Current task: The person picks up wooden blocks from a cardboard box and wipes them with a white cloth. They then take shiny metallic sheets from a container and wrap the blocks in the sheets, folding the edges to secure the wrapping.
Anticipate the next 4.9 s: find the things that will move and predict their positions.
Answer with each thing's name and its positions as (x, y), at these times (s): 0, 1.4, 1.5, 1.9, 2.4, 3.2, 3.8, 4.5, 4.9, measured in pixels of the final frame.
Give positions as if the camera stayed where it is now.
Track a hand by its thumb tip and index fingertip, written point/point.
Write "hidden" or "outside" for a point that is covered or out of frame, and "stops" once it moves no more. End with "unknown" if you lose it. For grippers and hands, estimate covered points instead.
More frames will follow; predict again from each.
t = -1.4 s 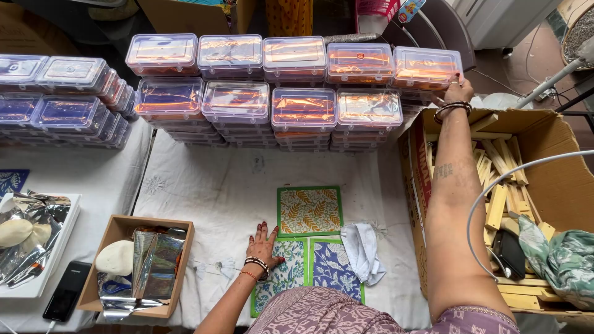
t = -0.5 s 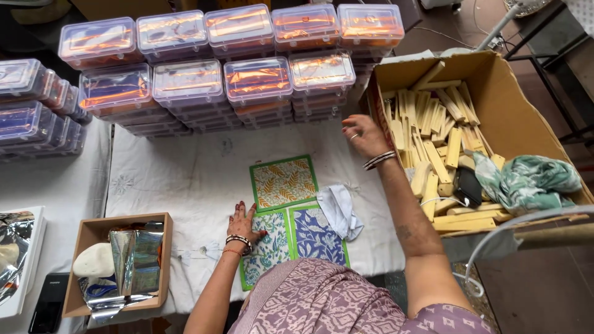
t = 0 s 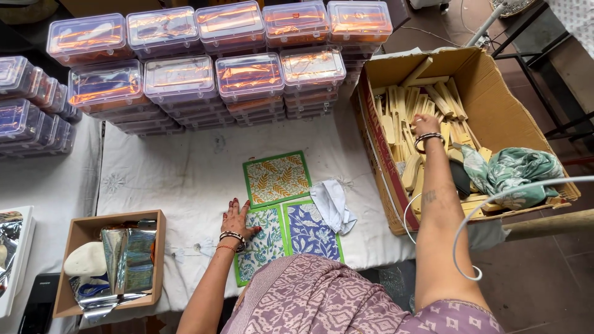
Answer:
right hand: (416, 116)/(415, 112) (419, 113)/(415, 116) (433, 115)/(428, 116) (429, 117)/(434, 117) (419, 119)/(420, 122) (408, 92)/(430, 100) (408, 100)/(415, 102) (403, 100)/(425, 103) (398, 101)/(414, 104)

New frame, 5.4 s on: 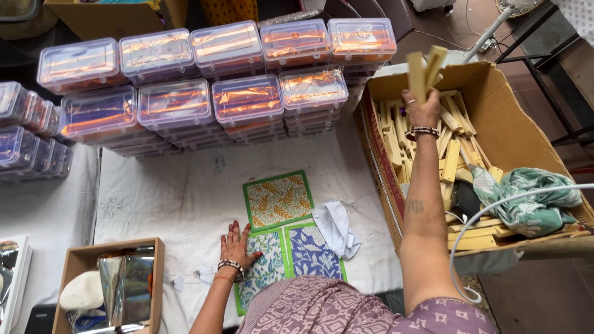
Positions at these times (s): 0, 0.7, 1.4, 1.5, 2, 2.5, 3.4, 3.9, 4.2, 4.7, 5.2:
white cloth: (336, 229) (336, 229) (336, 216) (319, 211) (310, 205) (285, 230) (303, 173) (302, 157) (284, 167) (307, 159) (310, 158)
slotted wooden block: (417, 77) (285, 233) (284, 225) (285, 222) (288, 242) (281, 231) (272, 219) (274, 209) (266, 198) (266, 199) (271, 211)
slotted wooden block: (432, 71) (267, 257) (218, 281) stops
left hand: (261, 254)/(247, 223) (265, 261)/(244, 223) (273, 239)/(273, 240) (274, 236)/(277, 234) (281, 249)/(285, 257) (272, 267)/(268, 239) (277, 248)/(268, 230) (270, 228)/(267, 206) (251, 197)/(267, 203) (253, 207)/(263, 202) (269, 223)/(270, 214)
right hand: (406, 89)/(423, 88) (297, 227)/(297, 203) (329, 229)/(326, 219) (310, 229)/(309, 219) (303, 206)/(304, 212) (268, 244)/(273, 232) (292, 185)/(294, 181) (293, 157)/(292, 158) (273, 182)/(279, 175) (302, 160)/(292, 166) (291, 163)/(292, 160)

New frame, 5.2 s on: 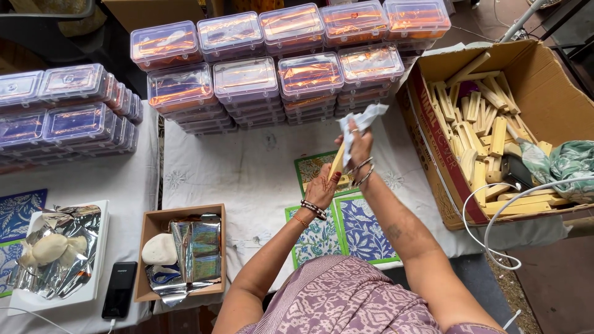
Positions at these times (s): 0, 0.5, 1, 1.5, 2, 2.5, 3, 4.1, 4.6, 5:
white cloth: (358, 125) (365, 149) (363, 160) (370, 160) (374, 168) (320, 173) (359, 144) (361, 181) (313, 179) (360, 152)
slotted wooden block: (337, 161) (351, 167) (354, 187) (355, 187) (360, 190) (320, 199) (327, 196) (313, 214) stops
slotted wooden block: (338, 182) (338, 182) (338, 182) (338, 182) (338, 182) (338, 182) (338, 182) (332, 182) (328, 172) (335, 187)
left hand: (338, 170)/(333, 167) (348, 173)/(337, 136) outside (350, 200)/(328, 140) (307, 232)/(293, 215) (319, 185)/(323, 184) (312, 192)/(308, 179) (315, 190)/(315, 182) (323, 192)/(320, 187) (328, 192)/(333, 185)
right hand: (353, 118)/(351, 118) (347, 158)/(344, 157) (348, 172)/(346, 172) (355, 169)/(352, 169) (360, 176)/(359, 177) (320, 195)/(326, 188) (352, 159)/(363, 150) (374, 194)/(365, 179) (323, 188)/(320, 175) (360, 154)/(360, 152)

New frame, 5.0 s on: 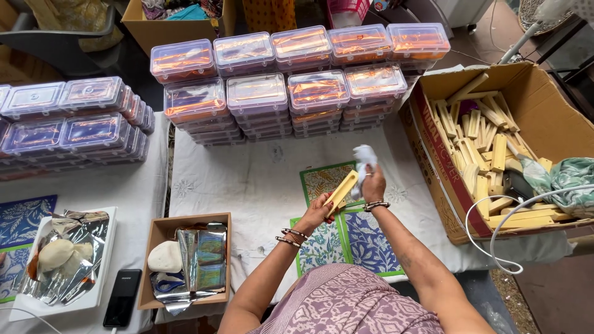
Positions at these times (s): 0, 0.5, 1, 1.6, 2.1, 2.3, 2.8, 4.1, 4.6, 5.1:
white cloth: (363, 163) (353, 180) (330, 181) (350, 179) (342, 184) (360, 170) (360, 160) (334, 158) (345, 179) (364, 152)
slotted wooden block: (323, 208) (323, 208) (323, 208) (323, 208) (323, 208) (323, 208) hidden (336, 184) (345, 165) (340, 170)
slotted wooden block: (341, 192) (339, 199) (320, 193) (327, 179) (343, 177) (340, 175) (348, 194) (319, 179) stops
left hand: (332, 201)/(336, 194) (346, 212)/(341, 197) (332, 206)/(320, 196) (327, 200)/(318, 192) (339, 205)/(334, 194) (337, 200)/(335, 194) (343, 218)/(339, 214) (330, 177)/(337, 184) (332, 176)/(332, 176) (333, 183)/(333, 176)
right hand: (363, 165)/(363, 163) (353, 171)/(347, 175) (328, 188)/(334, 177) (352, 178)/(344, 178) (344, 178)/(340, 192) (353, 175)/(353, 176) (360, 168)/(362, 170) (337, 162)/(340, 153) (340, 176)/(336, 171) (370, 147)/(367, 145)

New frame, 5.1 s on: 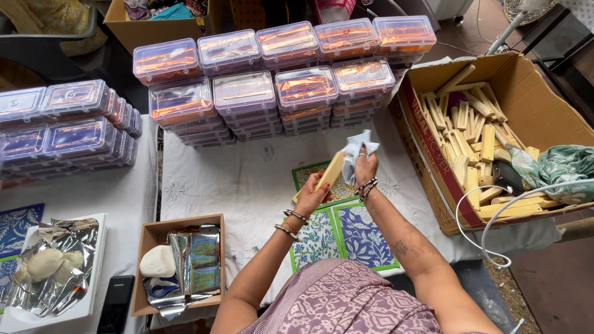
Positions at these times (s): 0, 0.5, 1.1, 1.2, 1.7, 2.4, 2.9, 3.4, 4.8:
white cloth: (357, 150) (331, 152) (338, 187) (338, 187) (329, 195) (325, 194) (370, 194) (369, 196) (377, 206)
slotted wooden block: (329, 174) (329, 187) (342, 174) (339, 174) (316, 192) (318, 194) (321, 191) (321, 183) (325, 188)
slotted wooden block: (303, 193) (303, 193) (303, 193) (303, 193) (303, 193) (303, 193) (303, 193) (303, 193) (318, 192)
left hand: (328, 183)/(327, 175) (324, 180)/(329, 191) (331, 198)/(336, 180) (333, 202)/(336, 185) (324, 193)/(322, 188) (323, 196)/(321, 186) (307, 196)/(307, 189) (308, 196)/(303, 188) (316, 187)/(311, 180)
right hand: (363, 145)/(360, 143) (334, 161)/(340, 152) (330, 186)/(331, 177) (332, 190)/(336, 178) (335, 208)/(331, 190) (329, 199)/(329, 186) (378, 211)/(378, 193) (374, 209)/(376, 191) (330, 198)/(330, 185)

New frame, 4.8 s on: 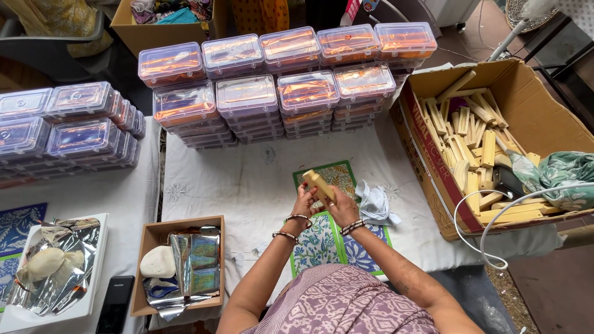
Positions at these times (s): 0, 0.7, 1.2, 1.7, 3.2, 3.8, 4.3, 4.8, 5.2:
slotted wooden block: (323, 187) (320, 210) (323, 207) (315, 214) stops
slotted wooden block: (312, 187) (313, 211) (313, 205) (314, 219) (310, 226) stops
orange and silver foil sheet: (194, 263) (194, 263) (194, 263) (194, 263) (197, 264) (178, 262) (180, 243) (139, 219) (205, 202)
left hand: (315, 187)/(310, 180) (305, 192)/(324, 195) (326, 200)/(323, 194) (308, 223)/(306, 208) (198, 254)/(191, 255) (163, 252)/(160, 253) (168, 233)/(165, 233) (113, 240)/(119, 228) (176, 210)/(191, 192)
right hand: (328, 198)/(328, 185) (318, 208)/(322, 198) (321, 215)/(327, 200) (327, 223)/(325, 206) (330, 227)/(329, 209) stops

